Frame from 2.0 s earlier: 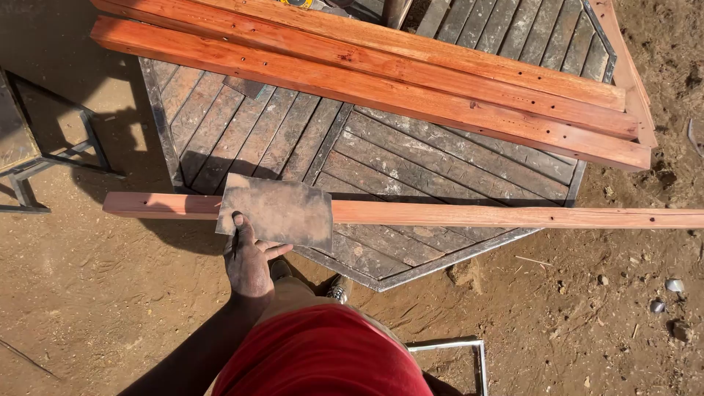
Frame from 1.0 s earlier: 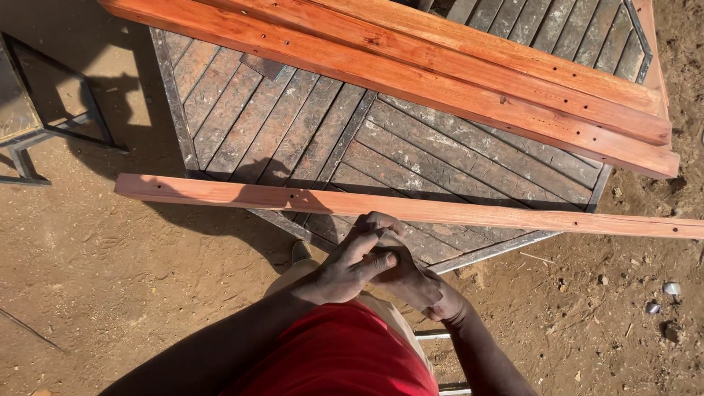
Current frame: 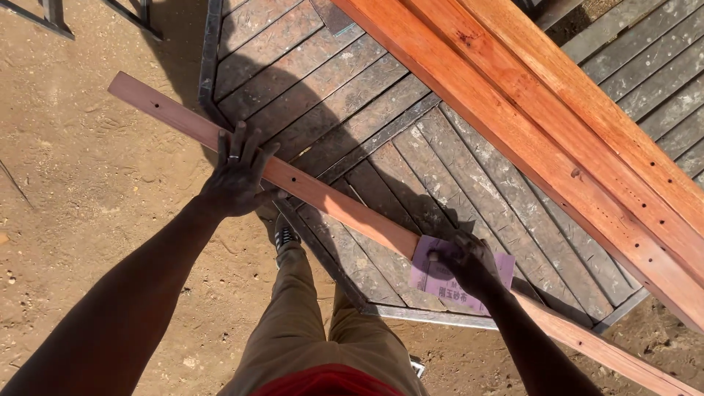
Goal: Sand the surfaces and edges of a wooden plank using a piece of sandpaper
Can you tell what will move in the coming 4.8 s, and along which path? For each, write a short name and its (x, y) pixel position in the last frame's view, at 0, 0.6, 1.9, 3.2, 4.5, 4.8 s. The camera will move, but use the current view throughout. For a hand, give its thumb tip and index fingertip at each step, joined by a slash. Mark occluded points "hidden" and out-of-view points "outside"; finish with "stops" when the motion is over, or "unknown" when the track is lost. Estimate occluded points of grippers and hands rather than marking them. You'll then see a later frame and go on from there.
purple-backed sandpaper sheet: (460, 275) (379, 226) (400, 241) (547, 327) (425, 243) (404, 265)
pale pink wooden plank: (424, 251) (424, 251) (424, 251) (393, 240) (461, 27) (461, 27)
orange wooden plank: (473, 99) (473, 99) (473, 99) (473, 99) (438, 84) (418, 160)
left hand: (285, 198)/(275, 144) (288, 194)/(272, 152) (284, 195)/(269, 153) (286, 147)/(264, 161) (352, 37)/(383, 5) (331, 134)/(352, 97)
right hand: (426, 256)/(442, 246) (355, 208)/(373, 205) (368, 225)/(384, 206) (545, 288)/(539, 306) (422, 212)/(400, 211) (405, 235)/(387, 227)

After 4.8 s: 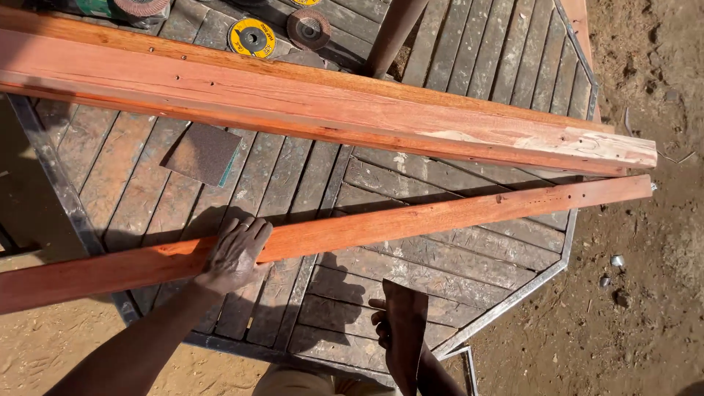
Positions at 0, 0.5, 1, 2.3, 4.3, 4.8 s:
purple-backed sandpaper sheet: (405, 330) (406, 372) outside (420, 363) outside outside
orange wooden plank: (357, 230) (387, 270) (431, 277) (456, 330) (429, 285) (434, 286)
left hand: (274, 264)/(271, 224) (298, 321)/(294, 280) (381, 326)/(376, 297) outside (146, 339)/(184, 378) (152, 350)/(182, 338)
right hand: (389, 304)/(370, 303) (388, 369)/(370, 361) outside (403, 390)/(410, 367) outside outside

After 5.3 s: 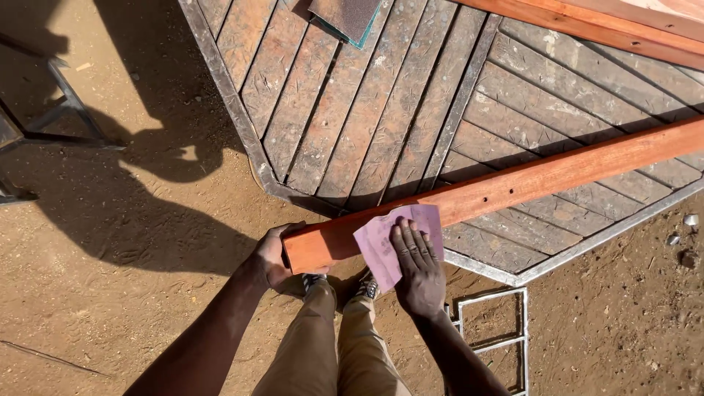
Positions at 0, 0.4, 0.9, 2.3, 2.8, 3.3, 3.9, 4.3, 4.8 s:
purple-backed sandpaper sheet: (398, 242) (353, 242) (438, 216) (589, 166) (689, 145) (702, 143) outside (682, 131) (661, 129)
left hand: (304, 219)/(321, 226) (287, 237)/(285, 229) (284, 212)/(293, 242) (483, 217)/(491, 165) (497, 219)/(495, 161) (496, 216)/(493, 165) (496, 212)/(494, 164) (493, 200)/(490, 167) (482, 189)/(485, 167)
right hand: (405, 257)/(399, 229) (366, 267)/(356, 243) (454, 243)/(447, 209) (595, 191)/(598, 162) (653, 176)/(659, 145) (665, 171)/(677, 143) (703, 140)/outside (667, 161)/(671, 142) (673, 159)/(665, 129)

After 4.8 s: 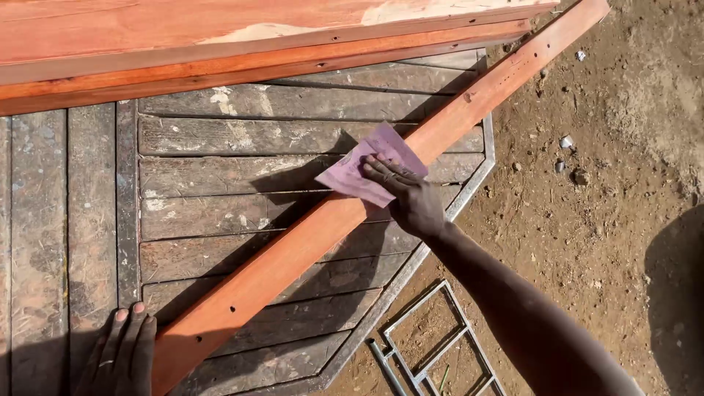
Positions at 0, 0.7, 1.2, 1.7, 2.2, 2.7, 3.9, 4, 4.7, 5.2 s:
purple-backed sandpaper sheet: (372, 167) (392, 180) (228, 355) (249, 283) (129, 390) (197, 310) outside outside outside outside
left hand: (148, 360)/(152, 320) (147, 352)/(151, 321) (177, 384)/(148, 324) outside/(86, 359) outside (233, 326)/(218, 279) outside outside outside outside
right hand: (403, 193)/(372, 168) (377, 221)/(382, 200) (259, 346)/(248, 314) (261, 315)/(248, 282) outside/(139, 375) (317, 192)/(317, 177) (332, 193)/(330, 190) (329, 196)/(325, 198) (338, 194)/(341, 194) (339, 191)/(336, 188)

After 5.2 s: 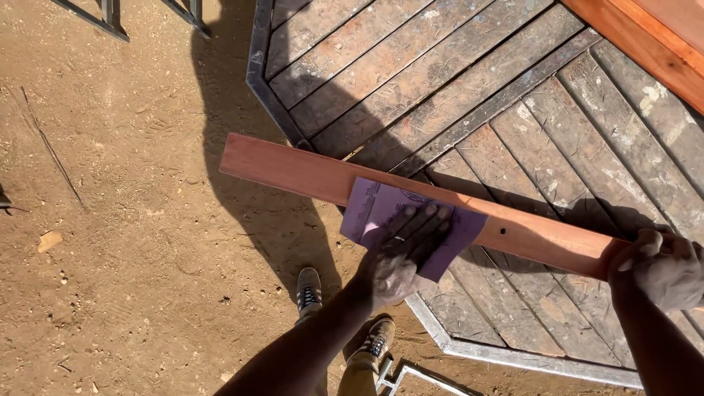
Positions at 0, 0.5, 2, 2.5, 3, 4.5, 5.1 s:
purple-backed sandpaper sheet: (412, 227) (505, 262) (442, 215) (539, 238) outside outside outside
orange wooden plank: (627, 262) (677, 275) (664, 264) (692, 276) outside stops
left hand: (417, 246)/(436, 214) (513, 283)/(543, 252) (475, 244)/(495, 216) (546, 284)/(596, 263) outside (648, 224)/(630, 186) (641, 222)/(619, 192)
right hand: (653, 241)/(645, 236) (659, 234)/(658, 235) (653, 226)/(657, 238) (697, 226)/(676, 241) (638, 366)/(600, 356) outside outside

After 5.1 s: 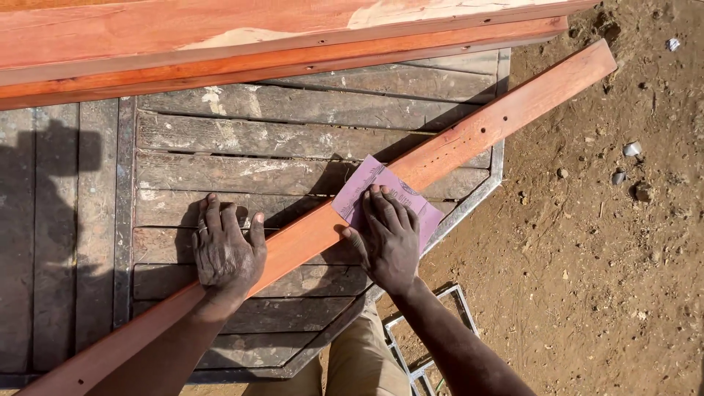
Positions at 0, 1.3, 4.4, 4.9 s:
purple-backed sandpaper sheet: (387, 207) (368, 213) (402, 172) (371, 189)
right hand: (350, 224)/(368, 193) (365, 210)/(368, 182) (399, 193)/(395, 170) (382, 202)/(379, 180)

